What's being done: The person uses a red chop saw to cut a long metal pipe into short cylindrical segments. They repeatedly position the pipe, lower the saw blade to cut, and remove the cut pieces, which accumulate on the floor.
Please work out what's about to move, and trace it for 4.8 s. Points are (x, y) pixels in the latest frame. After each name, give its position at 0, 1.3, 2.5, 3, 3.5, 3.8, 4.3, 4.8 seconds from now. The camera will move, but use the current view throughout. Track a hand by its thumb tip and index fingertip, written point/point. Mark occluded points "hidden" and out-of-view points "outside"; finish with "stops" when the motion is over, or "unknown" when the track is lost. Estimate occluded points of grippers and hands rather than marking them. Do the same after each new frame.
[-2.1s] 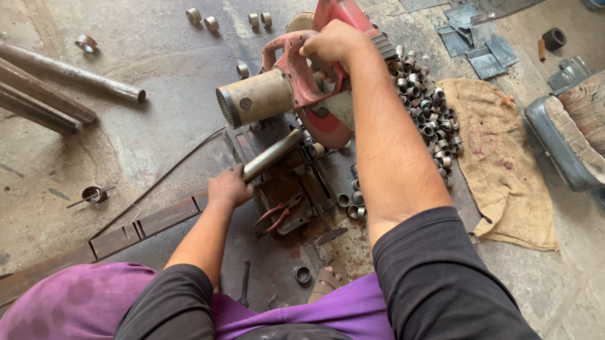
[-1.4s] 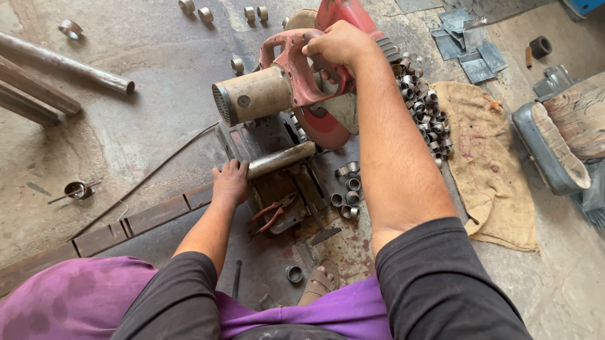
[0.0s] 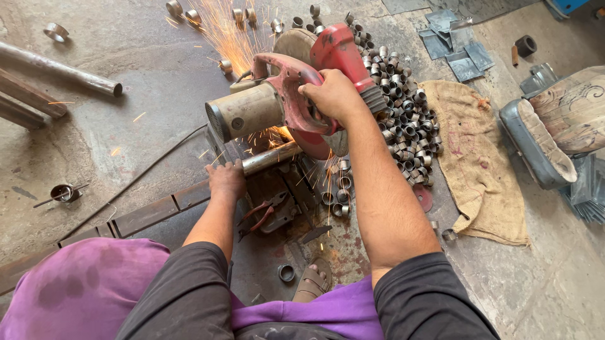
red chop saw: (293, 104) (301, 101) (303, 106) (301, 109) (304, 112) stops
left hand: (235, 179)/(236, 160) (234, 170)/(241, 166) (239, 168)/(239, 162) (241, 169)/(241, 162) (243, 170)/(244, 165) (244, 169)/(244, 164) (250, 173)/(246, 165) (246, 168)/(247, 166)
right hand: (301, 91)/(307, 91) (304, 91)/(310, 90) (307, 101)/(315, 100) (310, 108)/(317, 102) (314, 118)/(319, 111) (317, 124)/(323, 115) (318, 127)/(324, 115) (319, 129)/(328, 118)

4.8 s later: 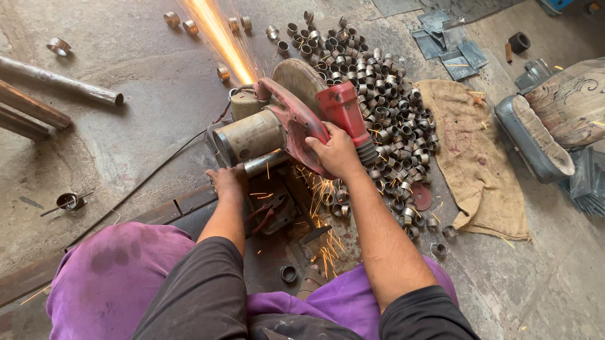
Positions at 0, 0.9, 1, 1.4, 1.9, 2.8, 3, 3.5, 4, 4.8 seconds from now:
shiny metal pipe: (259, 164) (262, 166) (264, 167) (261, 177) (262, 166) stops
red chop saw: (291, 126) (297, 127) (295, 120) (283, 104) (277, 95) (275, 96) (275, 96) (278, 103) (282, 111) (284, 108)
left hand: (238, 176)/(240, 173) (247, 186)/(243, 177) (248, 190)/(241, 167) (236, 202)/(233, 178) (247, 194)/(246, 179) (242, 183)/(248, 170) (243, 185)/(249, 173) (245, 175)/(247, 172) stops
right hand: (307, 138)/(316, 125) (315, 141)/(319, 132) (311, 126)/(314, 119) (290, 76)/(296, 82) (279, 61)/(292, 63) (278, 59)/(286, 65) (277, 61)/(286, 67) (284, 76)/(291, 80) (290, 98)/(299, 103) (290, 96)/(300, 102)

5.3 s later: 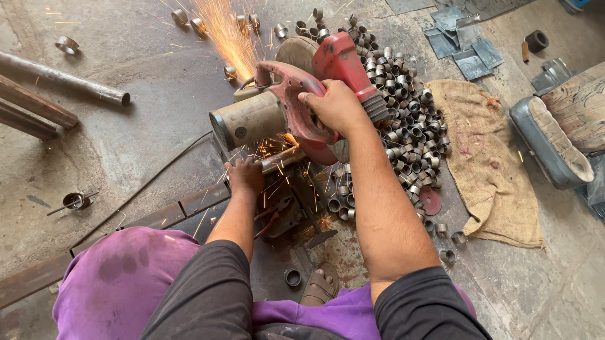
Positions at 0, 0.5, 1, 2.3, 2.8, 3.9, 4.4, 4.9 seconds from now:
red chop saw: (294, 110) (295, 111) (296, 112) (299, 117) (299, 119) (299, 123) stops
right hand: (300, 98)/(310, 103) (302, 100)/(310, 103) (302, 104)/(313, 106) (309, 121)/(318, 119) (309, 125)/(320, 119) (312, 135)/(320, 126) (313, 139)/(322, 129) (314, 140)/(324, 129)

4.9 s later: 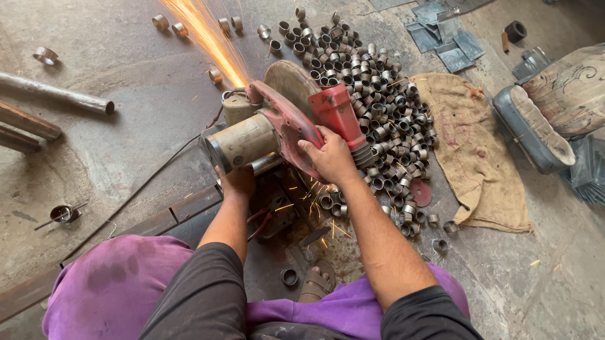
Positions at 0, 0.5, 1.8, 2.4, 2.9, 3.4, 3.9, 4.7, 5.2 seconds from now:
shiny metal pipe: (261, 164) (262, 169) (239, 164) (268, 170) (261, 179) (264, 175) (267, 174) (262, 172) (258, 172)
red chop saw: (286, 128) (288, 126) (266, 106) (265, 105) (264, 106) (266, 103) (266, 104) (267, 114) (269, 123)
left hand: (246, 175)/(247, 174) (244, 179)/(242, 173) (245, 180)/(233, 174) (268, 183)/(263, 173) (248, 197)/(248, 179) (249, 195)/(242, 175) (251, 190)/(246, 176) (241, 188)/(242, 179) (241, 185)/(241, 177)
right hand: (301, 144)/(311, 132) (296, 129)/(299, 124) (259, 63)/(281, 69) (254, 54)/(276, 59) (253, 58)/(277, 62) (262, 58)/(277, 64) (258, 59)/(276, 64) (272, 94)/(282, 95) (278, 115)/(284, 113)

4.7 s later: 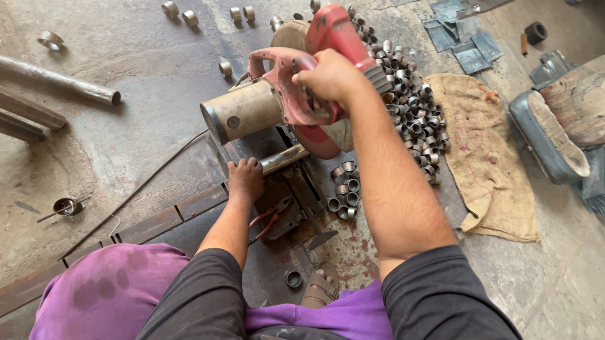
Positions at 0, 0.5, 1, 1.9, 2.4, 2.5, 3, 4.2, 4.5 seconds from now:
red chop saw: (291, 100) (293, 109) (295, 108) (298, 107) (298, 109) (299, 110) (300, 112) (302, 118) (303, 120)
right hand: (297, 80)/(306, 82) (301, 101)/(307, 99) (300, 98)/(306, 97) (303, 98)/(312, 97) (304, 103)/(312, 101) (305, 104)/(313, 102) (306, 109)/(314, 107) (311, 124)/(320, 112) (312, 128)/(319, 116)

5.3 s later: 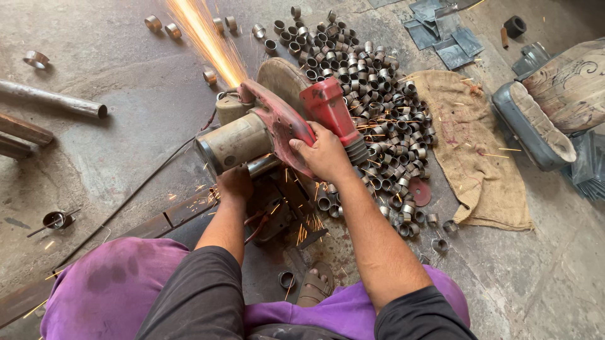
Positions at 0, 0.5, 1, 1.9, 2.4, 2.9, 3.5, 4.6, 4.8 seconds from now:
shiny metal pipe: (259, 166) (260, 165) (259, 164) (265, 165) (266, 181) (234, 162) (270, 168) (270, 174) (270, 175)
red chop saw: (281, 128) (282, 130) (281, 129) (280, 125) (266, 114) (261, 109) stops
left hand: (245, 177)/(245, 172) (245, 176)/(245, 172) (245, 176)/(246, 174) (248, 176)/(246, 169) (254, 201)/(246, 185) (234, 183)/(220, 171) (268, 182)/(256, 165) (260, 189)/(251, 172) (254, 196)/(250, 178)
right hand: (292, 143)/(302, 128) (294, 146)/(305, 131) (293, 146)/(307, 127) (297, 129)/(301, 120) (268, 79)/(275, 83) (261, 70)/(275, 72) (249, 62)/(262, 66) stops

